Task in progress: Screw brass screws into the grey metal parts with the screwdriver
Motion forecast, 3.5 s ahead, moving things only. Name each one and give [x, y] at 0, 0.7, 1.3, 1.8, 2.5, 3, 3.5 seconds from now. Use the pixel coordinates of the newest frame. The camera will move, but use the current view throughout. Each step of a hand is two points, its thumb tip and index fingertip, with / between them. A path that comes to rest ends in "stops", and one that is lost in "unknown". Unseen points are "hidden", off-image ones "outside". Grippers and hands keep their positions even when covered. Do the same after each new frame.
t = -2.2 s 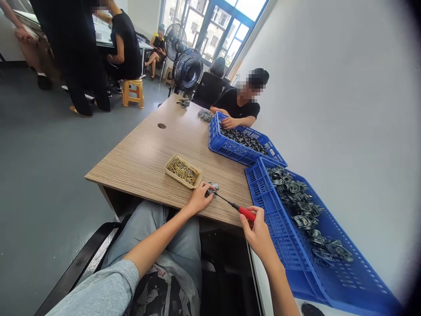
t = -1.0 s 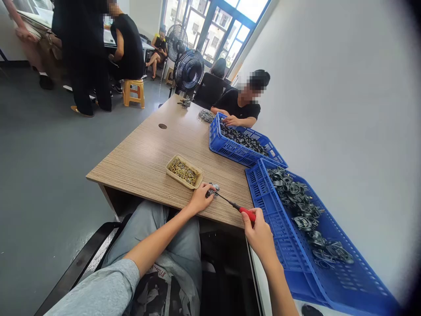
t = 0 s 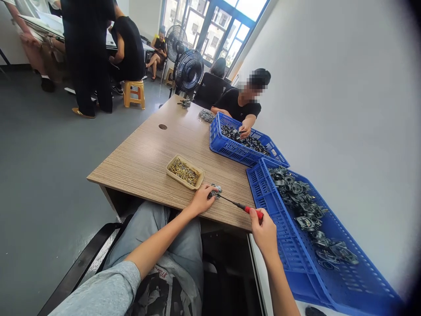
red-handled screwdriver: [243, 207] [239, 204] hidden hidden [237, 200] stops
grey metal part: [215, 191] [219, 194] [213, 193] [217, 191] [316, 214] outside outside
right hand: [251, 208]/[253, 217] [245, 207]/[244, 214] [213, 183]/[220, 182] [218, 179]/[220, 185] [334, 202]/[329, 214] outside outside

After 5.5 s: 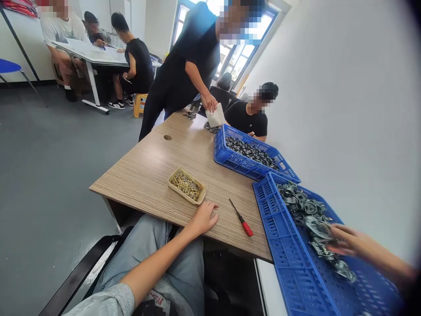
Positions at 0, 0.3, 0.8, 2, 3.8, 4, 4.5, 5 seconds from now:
grey metal part: [319, 229] [234, 203] [217, 209] stops
left hand: [217, 215]/[219, 208] [222, 220]/[218, 198] [222, 219]/[215, 195] [193, 192]/[197, 189] outside [195, 275]/[199, 277] [212, 213]/[214, 215] [211, 212]/[215, 214]
right hand: [309, 224]/[316, 225] [236, 204]/[241, 202] [219, 208]/[219, 207] [237, 218]/[234, 220] [236, 217]/[235, 221] [237, 218]/[235, 220] stops

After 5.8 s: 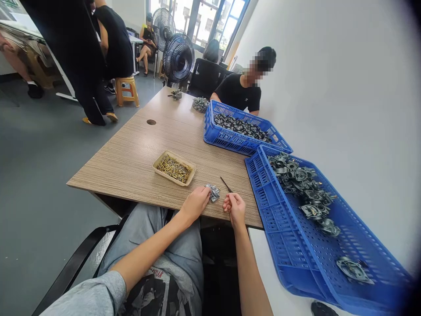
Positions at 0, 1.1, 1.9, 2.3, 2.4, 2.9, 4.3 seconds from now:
red-handled screwdriver: [230, 190] [232, 193] [232, 193] [233, 193] [234, 194] [241, 204] [231, 206]
right hand: [229, 194]/[227, 197] [223, 196]/[222, 196] [223, 196]/[221, 194] [236, 200]/[240, 197] [236, 200]/[239, 199] [251, 213]/[249, 205] [240, 214]/[242, 209]

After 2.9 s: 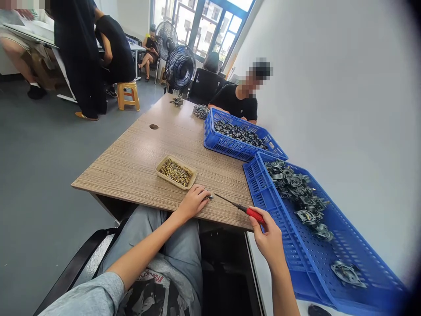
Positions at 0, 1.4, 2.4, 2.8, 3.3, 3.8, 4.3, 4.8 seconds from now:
red-handled screwdriver: [241, 207] [232, 209] stops
right hand: [251, 216]/[249, 208] [241, 217]/[242, 212] [239, 216]/[242, 211] [239, 215]/[243, 213] [239, 214]/[243, 215] [239, 215]/[242, 212] [239, 214]/[243, 215] [239, 215]/[242, 211]

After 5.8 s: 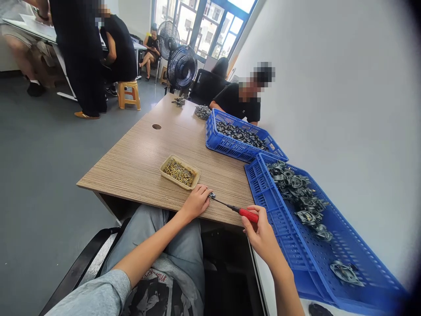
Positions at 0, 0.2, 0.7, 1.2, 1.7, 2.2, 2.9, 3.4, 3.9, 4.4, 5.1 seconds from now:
red-handled screwdriver: [237, 210] [237, 208] [237, 210] [237, 209] [238, 209] [237, 208] [237, 209] [237, 209] [240, 207] [235, 196] [225, 193]
right hand: [244, 214]/[246, 211] [244, 213]/[248, 215] [243, 215]/[245, 212] [243, 213]/[247, 216] [243, 213]/[246, 212] [244, 213]/[247, 216] [244, 213]/[246, 215] [243, 213]/[246, 217] [251, 208]/[250, 210] [239, 201]/[238, 197] [229, 197]/[229, 197]

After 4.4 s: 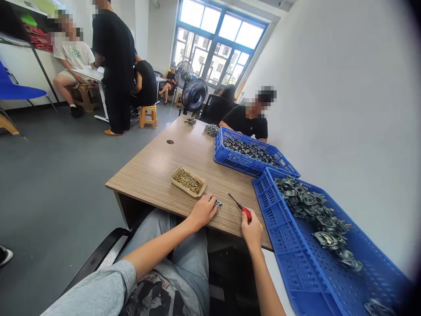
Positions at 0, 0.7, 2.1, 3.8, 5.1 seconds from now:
red-handled screwdriver: [241, 207] [231, 204] [230, 207] stops
grey metal part: [216, 204] [214, 206] [295, 220] hidden hidden
left hand: [216, 206]/[218, 201] [213, 203]/[213, 199] [211, 201]/[212, 197] [215, 206]/[215, 204] [214, 209]/[212, 207]
right hand: [244, 212]/[244, 208] [234, 206]/[235, 207] [312, 213]/[302, 226] unknown

